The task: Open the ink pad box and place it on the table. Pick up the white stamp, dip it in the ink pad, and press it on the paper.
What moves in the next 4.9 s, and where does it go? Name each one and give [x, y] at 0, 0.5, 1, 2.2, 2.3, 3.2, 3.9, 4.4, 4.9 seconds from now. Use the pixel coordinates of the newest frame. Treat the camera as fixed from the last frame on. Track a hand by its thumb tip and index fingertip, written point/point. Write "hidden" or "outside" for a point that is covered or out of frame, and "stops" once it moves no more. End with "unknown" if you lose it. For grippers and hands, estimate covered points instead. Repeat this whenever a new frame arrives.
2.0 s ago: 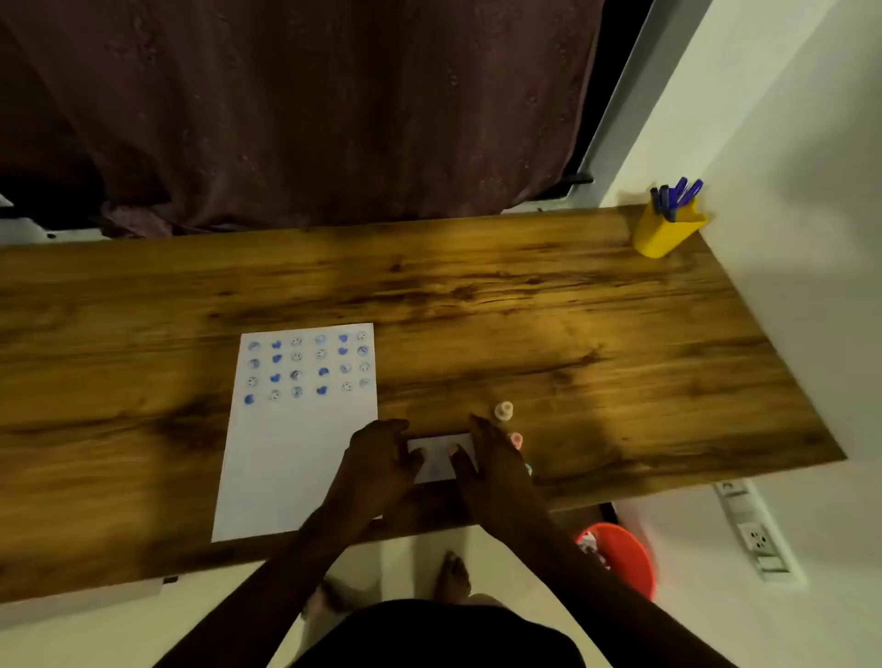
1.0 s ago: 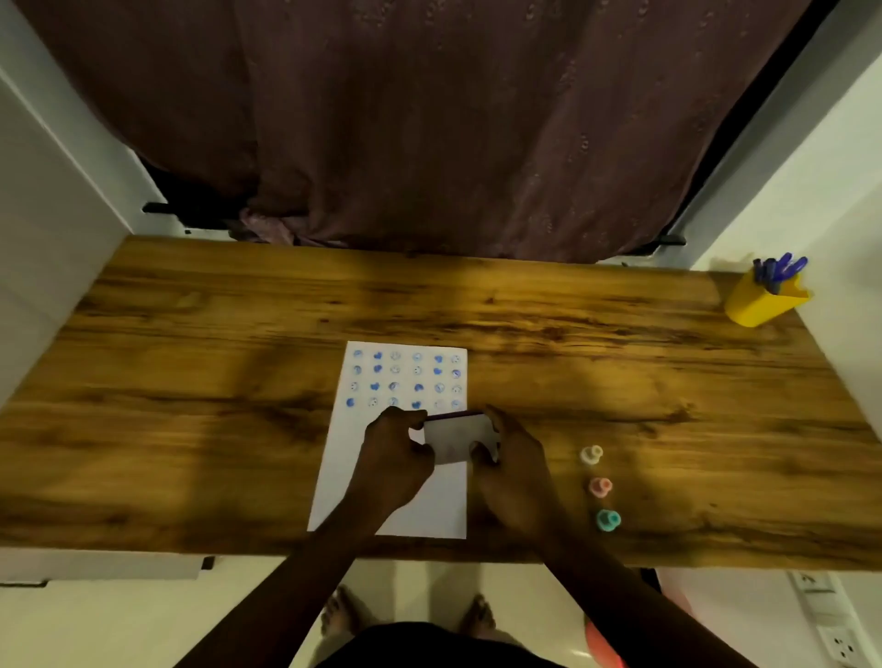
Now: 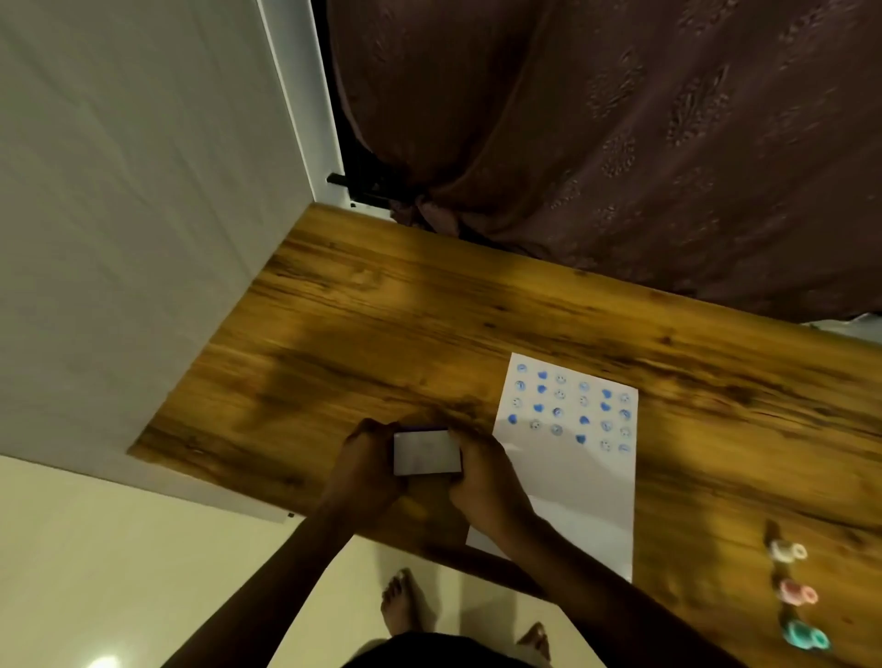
ink pad box with white lid: [427, 452] [426, 444] [423, 433] [428, 426] stops
small white stamp: [787, 551] [787, 551] [787, 551] [787, 551] [787, 551] [797, 550] [775, 500] [673, 449] [470, 442]
white stamp cap: hidden hidden hidden hidden hidden hidden [782, 500] [614, 438] [406, 406]
left hand: [405, 477]/[400, 433] [406, 457]/[405, 430] [384, 433]/[400, 432] [449, 410]/[453, 401] [494, 425]/[503, 420] [738, 550]/[734, 531] [779, 510]/[789, 484] [621, 451]/[613, 420] [408, 407]/[408, 401]
right hand: [439, 468]/[448, 419] [449, 449]/[448, 419] [449, 410]/[451, 400] [510, 410]/[510, 410] [547, 422]/[544, 418] [795, 553]/[808, 547] [812, 497]/[796, 521] [687, 464]/[682, 443] [473, 444]/[475, 439]

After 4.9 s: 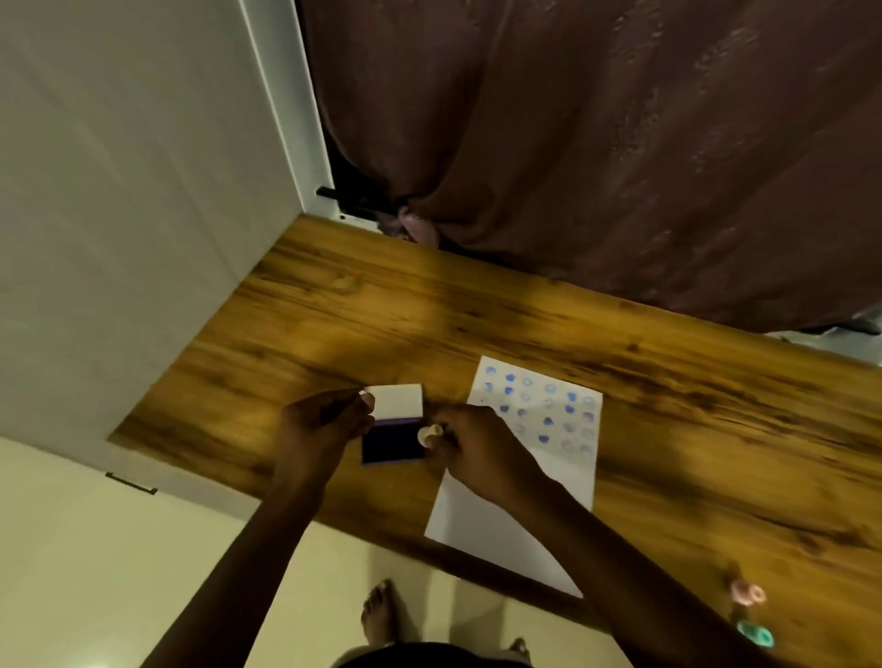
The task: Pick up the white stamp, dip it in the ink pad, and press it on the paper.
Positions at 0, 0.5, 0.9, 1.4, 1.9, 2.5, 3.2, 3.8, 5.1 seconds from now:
small white stamp: [430, 435] [405, 442] [427, 427] [455, 407] [479, 431] [477, 434] [527, 427] [599, 481] [655, 507]
white stamp cap: [365, 397] [340, 401] [359, 393] [373, 394] [392, 400] [410, 401] [488, 430] [592, 477] hidden
left hand: [367, 397]/[368, 393] [345, 407]/[345, 401] [360, 397]/[362, 390] [374, 399]/[374, 393] [390, 406]/[391, 399] [410, 409]/[409, 398] [490, 446]/[493, 417] [589, 492]/[613, 457] [647, 525]/[644, 501]
right hand: [429, 436]/[433, 432] [407, 455]/[407, 435] [400, 455]/[407, 436] [448, 407]/[456, 414] [469, 429]/[480, 422] [469, 439]/[480, 426] [528, 430]/[529, 417] [608, 484]/[600, 463] [664, 510]/[663, 501]

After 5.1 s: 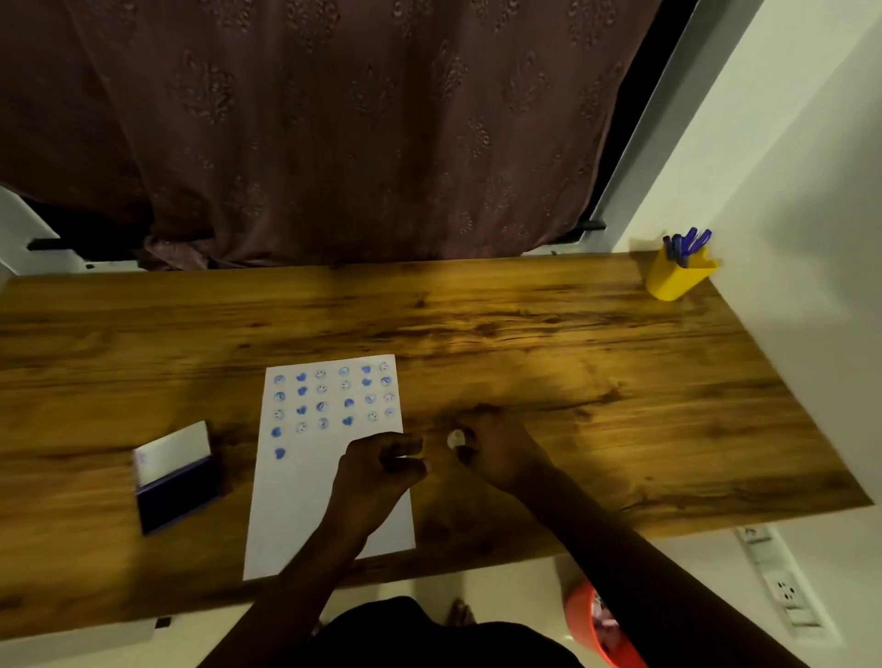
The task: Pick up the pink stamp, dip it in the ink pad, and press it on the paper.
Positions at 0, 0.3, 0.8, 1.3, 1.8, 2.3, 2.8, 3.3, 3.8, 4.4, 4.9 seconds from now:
small pink stamp: [538, 478] [538, 478] [540, 452] [455, 434] [324, 432] [185, 479] [184, 492] [176, 493] [281, 432] [286, 443] [287, 444]
pink stamp cap: hidden hidden hidden [446, 435] [272, 437] [100, 488] [90, 486] [110, 471] [161, 460] [166, 454] [173, 451]
left hand: [433, 463]/[423, 443] [452, 464]/[446, 443] [477, 468]/[477, 447] [448, 440]/[447, 415] [274, 445]/[271, 427] [94, 499]/[103, 485] [87, 496]/[96, 483] [105, 479]/[112, 466] [156, 472]/[162, 457] [169, 465]/[164, 450] [174, 460]/[167, 443]
right hand: [455, 441]/[457, 432] [525, 445]/[533, 430] [532, 452]/[544, 458] [458, 421]/[454, 427] [321, 438]/[328, 420] [176, 475]/[185, 454] [197, 505]/[200, 487] [188, 498]/[190, 470] [279, 432]/[296, 429] [285, 451]/[302, 430] [288, 448]/[305, 426]

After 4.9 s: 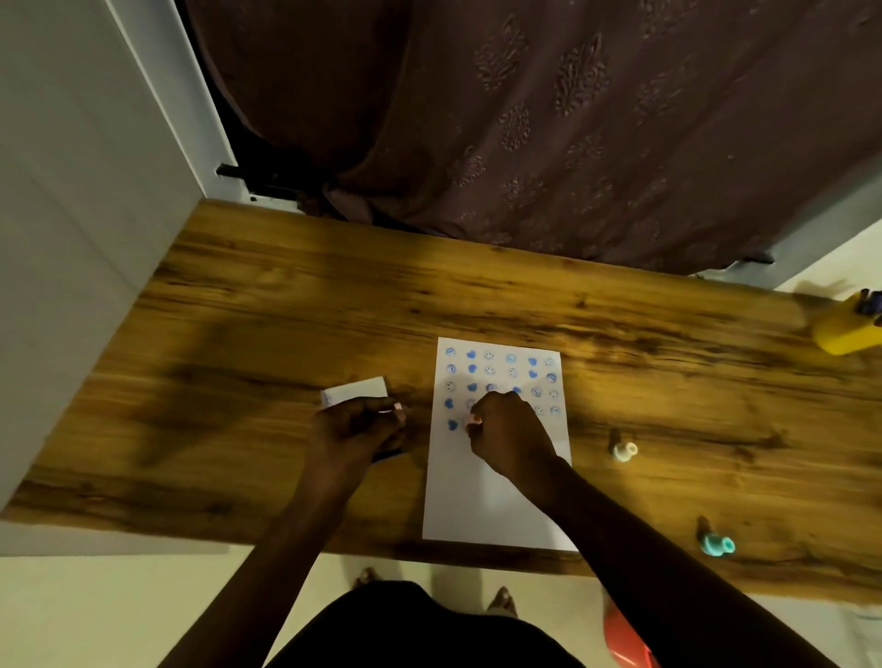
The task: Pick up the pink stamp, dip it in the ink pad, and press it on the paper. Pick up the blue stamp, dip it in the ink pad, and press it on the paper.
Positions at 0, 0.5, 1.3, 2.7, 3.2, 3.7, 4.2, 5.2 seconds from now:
small pink stamp: [474, 420] [524, 404] [623, 469] [656, 453] stops
small teal-blue stamp: [718, 545] [718, 545] [718, 545] [718, 545] [720, 542] [707, 496] [636, 461] [347, 451]
pink stamp cap: [398, 408] [466, 422] [625, 469] hidden hidden hidden hidden hidden
teal stamp cap: hidden hidden hidden hidden hidden [699, 492] [606, 461] [258, 462]
left hand: [400, 417]/[393, 398] [472, 436]/[469, 413] [615, 478]/[636, 453] [646, 478]/[653, 464] [669, 486]/[671, 470] [710, 504]/[705, 469] [604, 473]/[609, 455] [257, 470]/[266, 462]
right hand: [464, 423]/[476, 405] [532, 400]/[526, 397] [645, 472]/[629, 468] [670, 457]/[669, 438] [712, 540]/[725, 525] [715, 482]/[706, 496] [640, 471]/[635, 449] [343, 459]/[346, 432]

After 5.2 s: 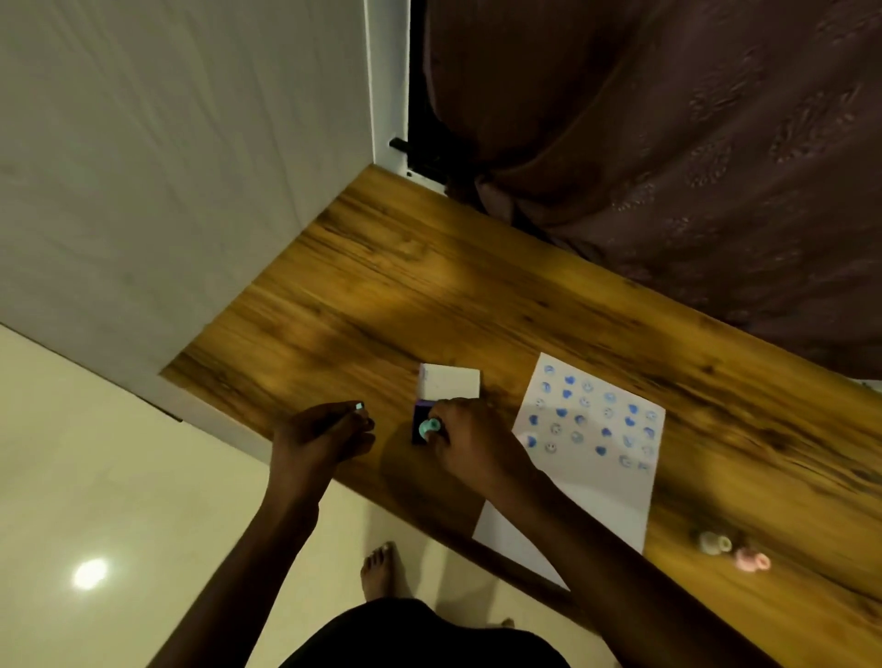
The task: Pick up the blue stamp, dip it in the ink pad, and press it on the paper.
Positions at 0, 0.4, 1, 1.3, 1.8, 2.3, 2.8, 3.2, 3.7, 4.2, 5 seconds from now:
small teal-blue stamp: [430, 427] [421, 430] [429, 424] [487, 417] [584, 456] [580, 457] [603, 449] [687, 524] [767, 600] [836, 647] [812, 592]
teal stamp cap: [360, 406] [361, 404] [379, 405] [423, 424] [482, 443] [485, 437] [517, 442] [616, 501] [729, 580] [802, 627] hidden
left hand: [357, 412]/[365, 409] [359, 410]/[364, 405] [380, 414]/[384, 408] [421, 434]/[426, 421] [481, 455]/[477, 431] [485, 448]/[478, 417] [514, 455]/[522, 434] [610, 517]/[630, 481] [716, 593]/[759, 571] [814, 652]/[809, 600] [758, 612]/[764, 576]
right hand: [425, 432]/[434, 409] [434, 442]/[434, 415] [429, 430]/[435, 411] [480, 420]/[484, 411] [578, 454]/[588, 449] [566, 461]/[582, 446] [591, 446]/[599, 453] [678, 521]/[673, 508] [742, 600]/[735, 575] [825, 631]/[801, 633] [800, 590]/[795, 574]

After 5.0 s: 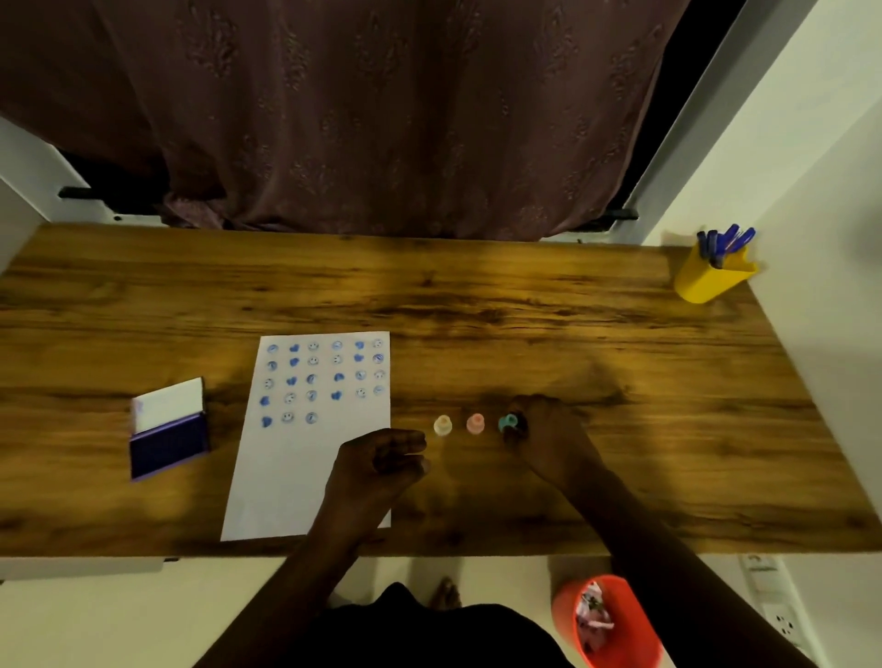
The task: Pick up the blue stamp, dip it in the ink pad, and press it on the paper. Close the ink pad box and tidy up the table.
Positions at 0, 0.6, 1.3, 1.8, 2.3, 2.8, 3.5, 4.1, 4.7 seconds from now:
ink pad box with white lid: [170, 428] [170, 428] [170, 428] [170, 424] [174, 427] [169, 435] [167, 460] stops
left hand: [430, 464]/[427, 432] [345, 418]/[342, 394] [121, 436]/[116, 419] [113, 445]/[109, 425] [124, 439]/[128, 424] [111, 445]/[115, 437] [113, 473]/[111, 456] stops
right hand: [506, 427]/[507, 416] [485, 411]/[477, 370] [224, 393]/[230, 392] [196, 399]/[203, 396] [195, 400]/[195, 399] [200, 409]/[198, 399] [188, 449]/[188, 429] [181, 458]/[188, 437] [180, 457]/[187, 440]

